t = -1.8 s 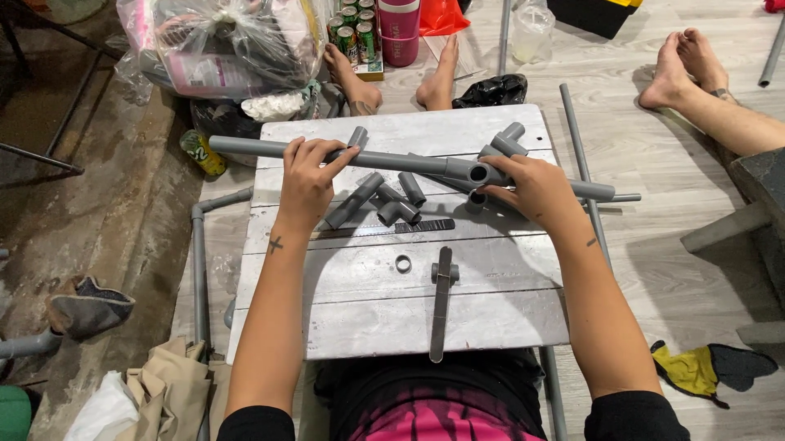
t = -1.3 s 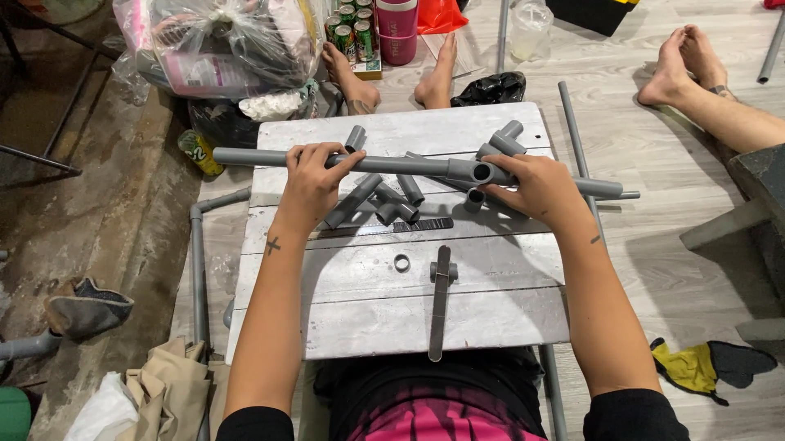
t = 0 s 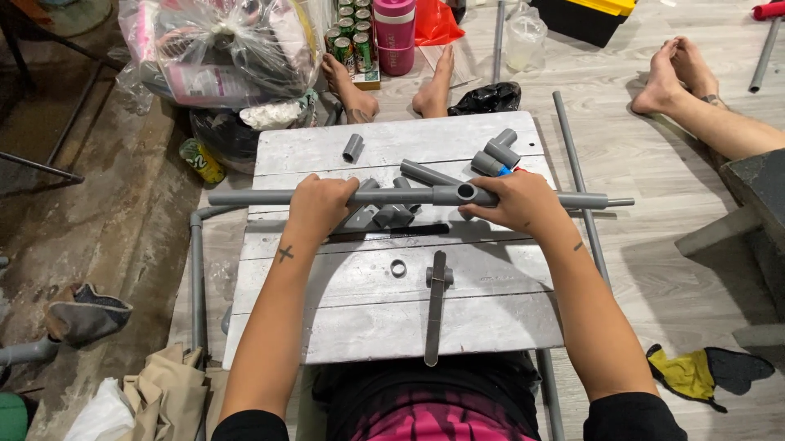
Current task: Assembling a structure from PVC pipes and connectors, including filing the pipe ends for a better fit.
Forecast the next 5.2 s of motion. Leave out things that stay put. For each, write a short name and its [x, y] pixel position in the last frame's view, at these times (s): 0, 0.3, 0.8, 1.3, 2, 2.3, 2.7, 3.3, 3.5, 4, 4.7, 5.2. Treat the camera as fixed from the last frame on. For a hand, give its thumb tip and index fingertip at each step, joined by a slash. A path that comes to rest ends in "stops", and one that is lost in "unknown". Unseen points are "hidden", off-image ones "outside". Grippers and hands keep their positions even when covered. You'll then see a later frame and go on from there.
long gray PVC pipe with tee connector: [353, 196] [350, 202] [353, 207] [375, 201] [368, 187] [365, 195] [342, 201] [328, 200] [328, 199] [336, 197] [351, 191] [399, 168]
short gray PVC pipe: [549, 198] [548, 197] [559, 180] [595, 182] [610, 194] [603, 190] [590, 199] [593, 240] [596, 231] [601, 231] [599, 167] [559, 54]
left hand: [349, 203]/[350, 191] [343, 207]/[341, 203] [339, 219]/[341, 207] [300, 220]/[303, 222] [298, 176]/[287, 181] [278, 202]/[276, 198] [257, 208]/[247, 209] [235, 140]/[228, 182] [234, 169]/[229, 191] [259, 160]/[240, 183] [285, 205]/[279, 205] [354, 223]/[337, 234]
right hand: [469, 210]/[472, 186] [464, 214]/[466, 189] [477, 203]/[479, 174] [530, 192]/[534, 180] [543, 199]/[544, 186] [548, 185]/[557, 184] [568, 175]/[598, 202] [571, 237]/[585, 247] [578, 228]/[589, 235] [583, 207]/[608, 232] [629, 173]/[657, 131] [520, 208]/[523, 184]

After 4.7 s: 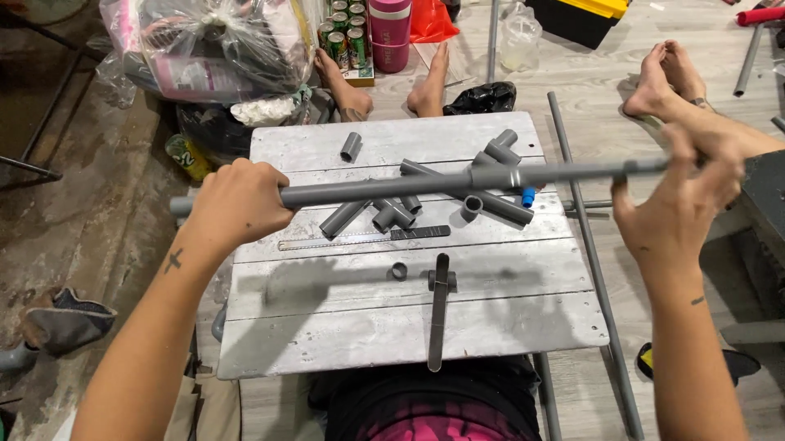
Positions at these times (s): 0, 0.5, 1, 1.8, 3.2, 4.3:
long gray PVC pipe with tee connector: [350, 191] [399, 168] [380, 216] [262, 264] [174, 199] [230, 249]
short gray PVC pipe: [601, 170] [564, 56] [568, 127] [501, 197] [485, 168] [488, 182]
left hand: [282, 206]/[275, 205] [353, 224]/[335, 235] [309, 268]/[298, 274] [366, 226]/[369, 222] [263, 175]/[270, 176] [323, 241]/[325, 224]
right hand: [628, 176]/[658, 136] [518, 210]/[522, 185] [546, 176]/[574, 144] [498, 206]/[508, 205] [488, 184]/[503, 186] [485, 208]/[491, 192]

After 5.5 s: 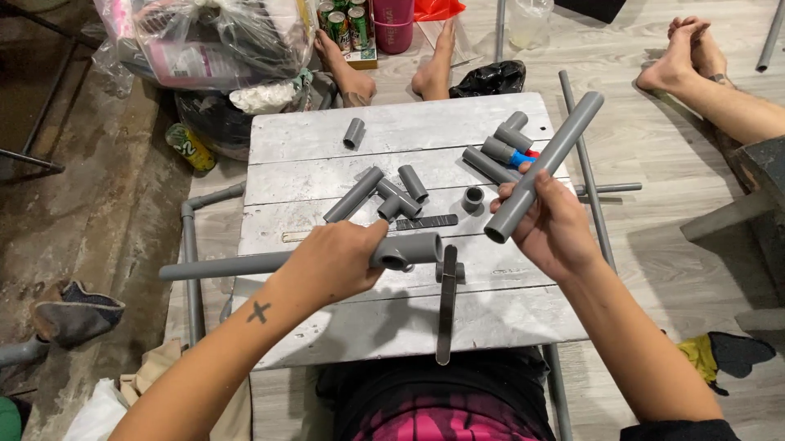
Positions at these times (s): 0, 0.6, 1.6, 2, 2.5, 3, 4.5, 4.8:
long gray PVC pipe with tee connector: [302, 260] [317, 282] [199, 269] [199, 235] [205, 190] outside [638, 182] [633, 178]
medium gray PVC pipe: [545, 167] [580, 190] [486, 236] [490, 227] [501, 229] hidden outside outside
left hand: [372, 256]/[372, 245] [394, 274]/[398, 263] [351, 262]/[333, 270] [345, 238]/[339, 238] [346, 201]/[344, 207] [457, 66]/[448, 71] [297, 205]/[295, 214] [296, 208]/[296, 215]
right hand: [549, 173]/[527, 168] [539, 225]/[537, 196] [523, 239]/[531, 220] [520, 224]/[525, 221] [531, 238]/[535, 245] [502, 168]/[536, 105] [616, 138]/[622, 147] [624, 121]/[620, 118]

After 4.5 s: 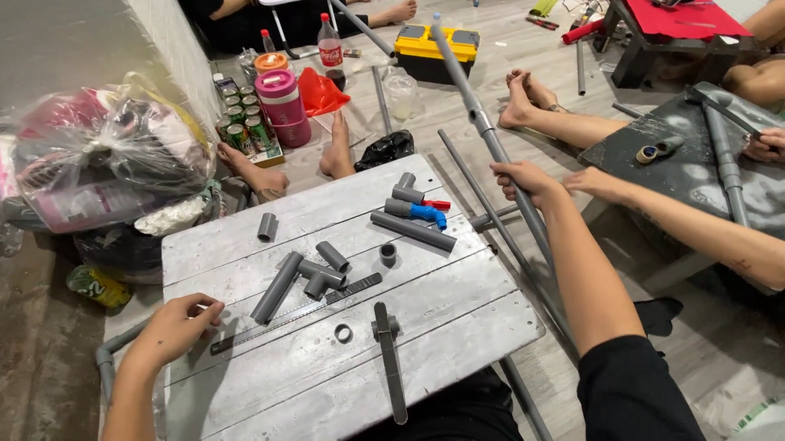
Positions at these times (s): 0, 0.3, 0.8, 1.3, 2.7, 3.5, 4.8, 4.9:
long gray PVC pipe with tee connector: [521, 200] [515, 198] [506, 185] [514, 194] [324, 204] [397, 170] [217, 187] [212, 206]
medium gray PVC pipe: [454, 70] [454, 39] [484, 55] [488, 61] outside outside [252, 54] [293, 73]
left hand: [220, 306]/[221, 315] [222, 308]/[224, 315] [196, 307]/[199, 314] [74, 351]/[66, 393] [307, 150]/[153, 52] [410, 212]/[387, 159] [234, 188]/[214, 182] [231, 198]/[212, 184]
right hand: [492, 170]/[499, 175] [490, 156]/[487, 153] [490, 144]/[484, 135] [496, 163]/[484, 153] [328, 233]/[306, 229] [371, 247]/[365, 229] [372, 253]/[364, 253] [373, 246]/[364, 238]

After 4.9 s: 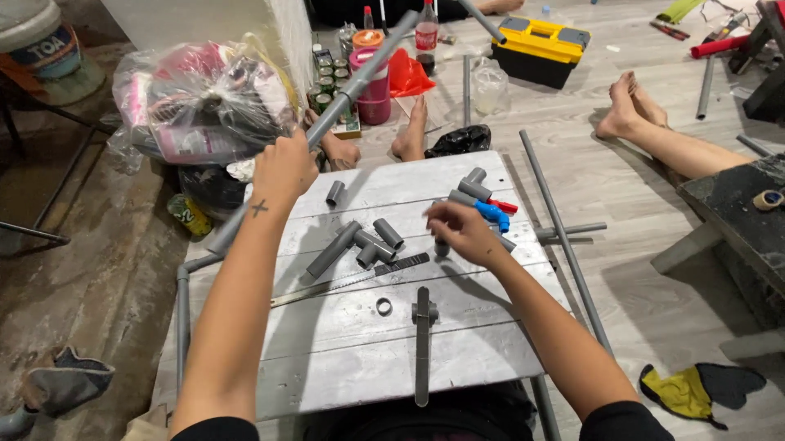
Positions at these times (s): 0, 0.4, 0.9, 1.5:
long gray PVC pipe with tee connector: [292, 159] [299, 180] [269, 219] [280, 274]
medium gray PVC pipe: [389, 44] [503, 115] [478, 173] [497, 211]
left hand: [309, 155]/[295, 139] [304, 178]/[307, 166] [267, 219]/[269, 210] [275, 274]/[264, 275]
right hand: [432, 225]/[425, 215] [516, 162]/[512, 145] [526, 164]/[557, 147] [597, 164]/[586, 188]

